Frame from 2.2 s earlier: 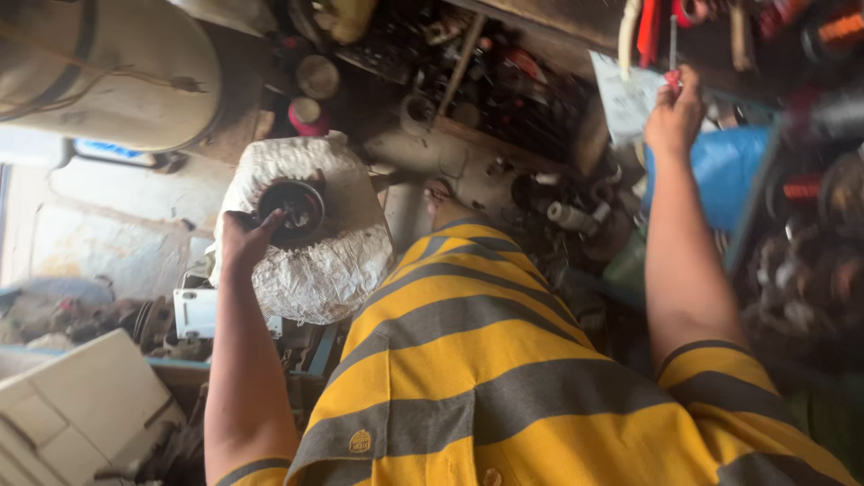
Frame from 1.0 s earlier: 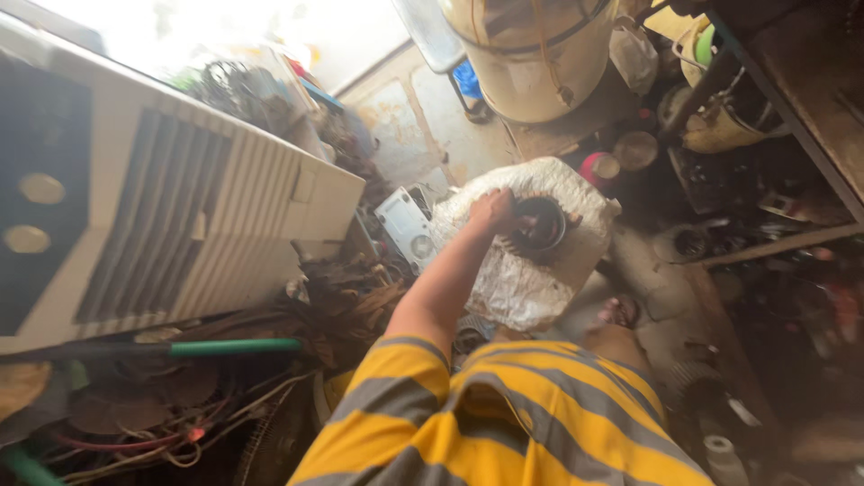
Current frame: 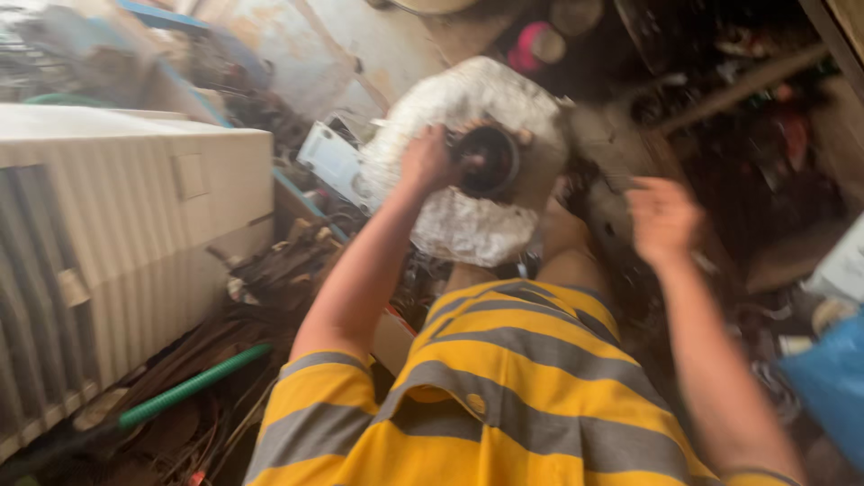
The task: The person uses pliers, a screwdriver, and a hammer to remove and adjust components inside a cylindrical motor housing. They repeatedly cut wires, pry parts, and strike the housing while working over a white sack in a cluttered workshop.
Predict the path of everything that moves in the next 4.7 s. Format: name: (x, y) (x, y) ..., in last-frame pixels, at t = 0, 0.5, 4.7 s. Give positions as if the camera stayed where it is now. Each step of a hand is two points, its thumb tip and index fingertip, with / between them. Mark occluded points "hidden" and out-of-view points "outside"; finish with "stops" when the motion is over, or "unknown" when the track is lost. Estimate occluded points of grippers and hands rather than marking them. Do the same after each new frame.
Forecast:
cylindrical finned motor housing: (485, 159) (470, 171) (469, 166)
threaded metal rod chisel: hidden (499, 179) (521, 197)
left hand: (478, 163)/(443, 137) (455, 145)/(430, 147) (505, 200)/(501, 185)
right hand: (650, 192)/(651, 182) (513, 193)/(519, 181) outside/(850, 348)

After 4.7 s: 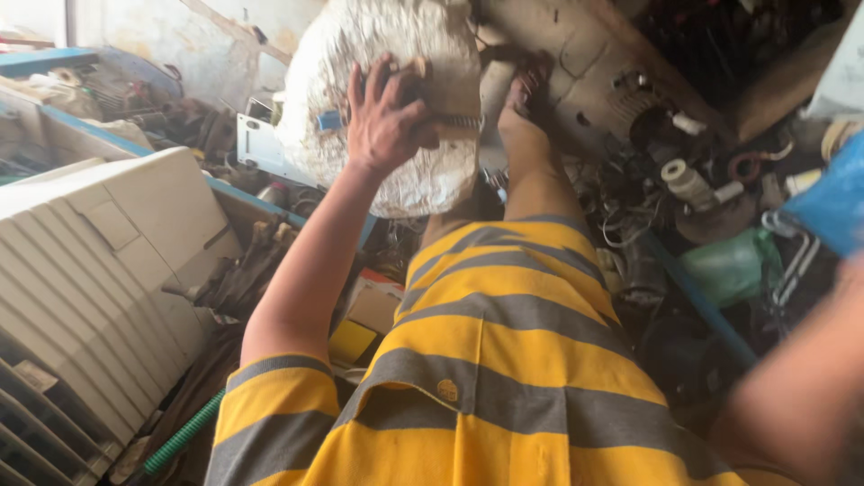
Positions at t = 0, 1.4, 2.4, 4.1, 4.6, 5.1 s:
cylindrical finned motor housing: (385, 108) (366, 115) (378, 119) hidden (373, 132) (373, 138)
threaded metal rod chisel: (452, 123) hidden (463, 97) hidden (429, 100) hidden
wooden-handled hammer: hidden (471, 72) (517, 122) (479, 114) (466, 127) (481, 112)
left hand: (437, 132)/(427, 116) (443, 137)/(434, 89) (454, 128)/(445, 71) unknown
right hand: outside/(851, 175) (443, 104)/(465, 97) (495, 156)/(498, 174) (486, 152)/(483, 176) (475, 156)/(474, 177) (493, 140)/(481, 166)

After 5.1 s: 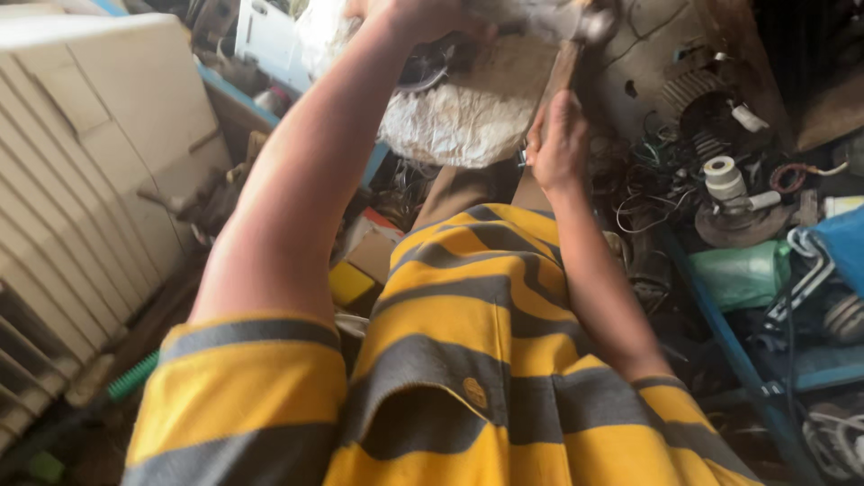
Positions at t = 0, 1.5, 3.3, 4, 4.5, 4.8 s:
cylindrical finned motor housing: (421, 57) (411, 24) (407, 29) (403, 14) (416, 15) (439, 22)
wooden-handled hammer: (568, 51) outside hidden hidden hidden hidden
pliers with red and cream handles: hidden hidden outside outside (860, 70) (779, 77)
right hand: (575, 90)/(545, 119) (487, 37)/(495, 14) unknown

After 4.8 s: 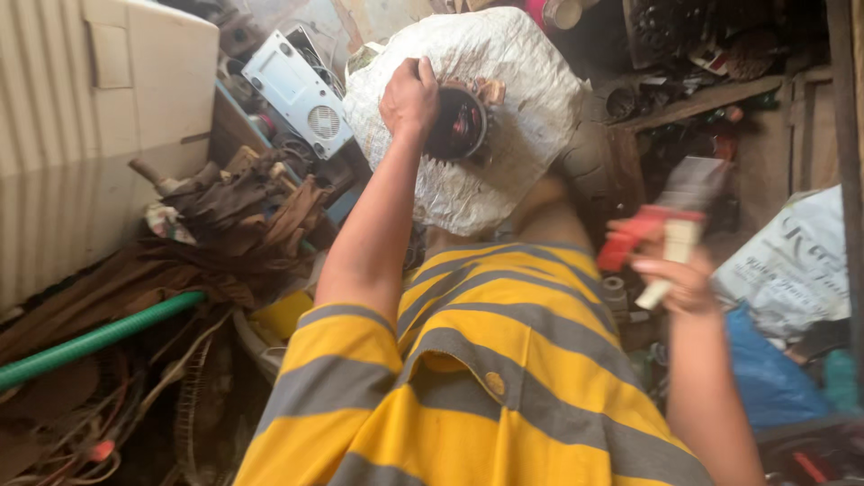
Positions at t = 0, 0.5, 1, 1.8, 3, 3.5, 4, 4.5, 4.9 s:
cylindrical finned motor housing: (454, 123) (456, 141) (462, 136) (454, 143) hidden hidden hidden (483, 127) (478, 142)
pliers with red and cream handles: (668, 229) (507, 175) (506, 163) (493, 170) (516, 183) (551, 172) (540, 161) (531, 169) (523, 181)
left hand: (427, 58)/(423, 66) (421, 80)/(422, 84) (431, 83)/(428, 88) (440, 77)/(433, 87) unknown
right hand: (641, 266)/(638, 230) (548, 193)/(498, 186) (530, 203)/(519, 193) (512, 198)/(521, 176) (522, 220)/(511, 183) (547, 210)/(539, 169) (537, 169)/(548, 140) (546, 180)/(547, 161) (547, 183)/(537, 170)

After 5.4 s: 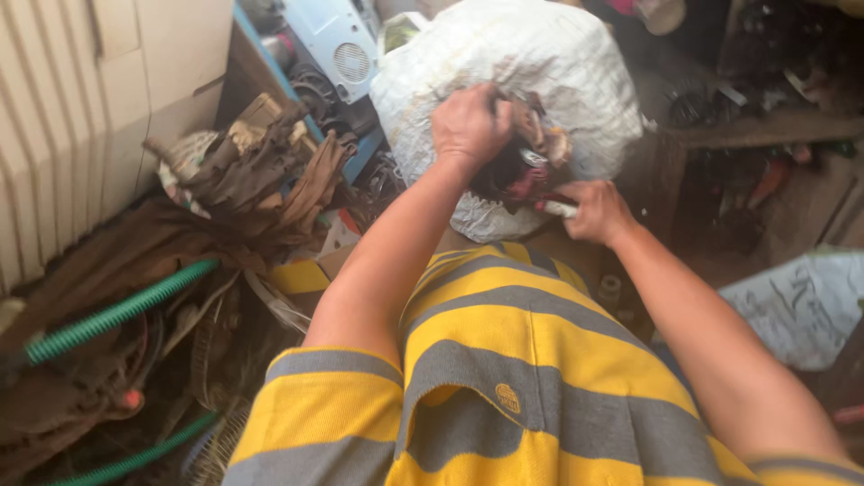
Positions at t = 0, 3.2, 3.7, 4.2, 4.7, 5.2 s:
cylindrical finned motor housing: (513, 155) hidden (483, 138) (479, 134) (486, 133) (490, 133)
pliers with red and cream handles: (551, 204) (493, 234) (544, 179) (508, 173) (521, 143) (530, 148)
right hand: (565, 205)/(556, 188) (511, 266)/(499, 240) (544, 215)/(556, 181) (507, 189)/(511, 173) (528, 171)/(532, 167) (539, 179)/(548, 167)

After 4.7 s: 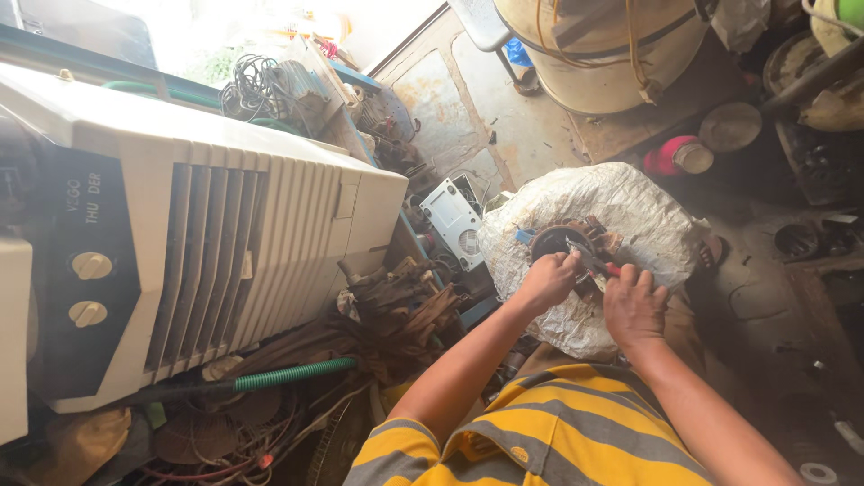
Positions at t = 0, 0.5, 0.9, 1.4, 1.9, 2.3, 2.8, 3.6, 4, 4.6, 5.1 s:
cylindrical finned motor housing: (560, 252) (564, 252) (567, 255) (566, 253) (576, 247) (582, 248) (580, 246) (579, 252) (580, 254) (558, 259) (558, 259)
pliers with red and cream handles: (601, 266) (606, 265) (618, 276) (690, 295) (639, 284) (620, 266) (634, 272) (638, 279) (629, 276) (705, 296) (692, 301)
bundle of reddish copper wire: hidden hidden hidden (616, 238) (616, 238) (630, 225) (612, 238) (605, 246) (602, 247) (501, 227) (547, 229)
left hand: (579, 252)/(577, 269) (584, 258)/(577, 277) (594, 290)/(590, 290) (578, 288)/(577, 276) (585, 270)/(579, 256) (591, 264)/(587, 249) (595, 266)/(587, 263) (580, 274)/(574, 273) (584, 272)/(572, 269) (475, 241)/(501, 266) (546, 230)/(568, 247)
right hand: (614, 289)/(619, 287) (623, 290)/(629, 279) (627, 291)/(627, 272) (681, 325)/(693, 325) (631, 296)/(629, 293) (625, 294)/(644, 300) (640, 305)/(641, 260) (649, 314)/(632, 272) (647, 306)/(622, 268) (676, 325)/(714, 282) (641, 305)/(664, 280)

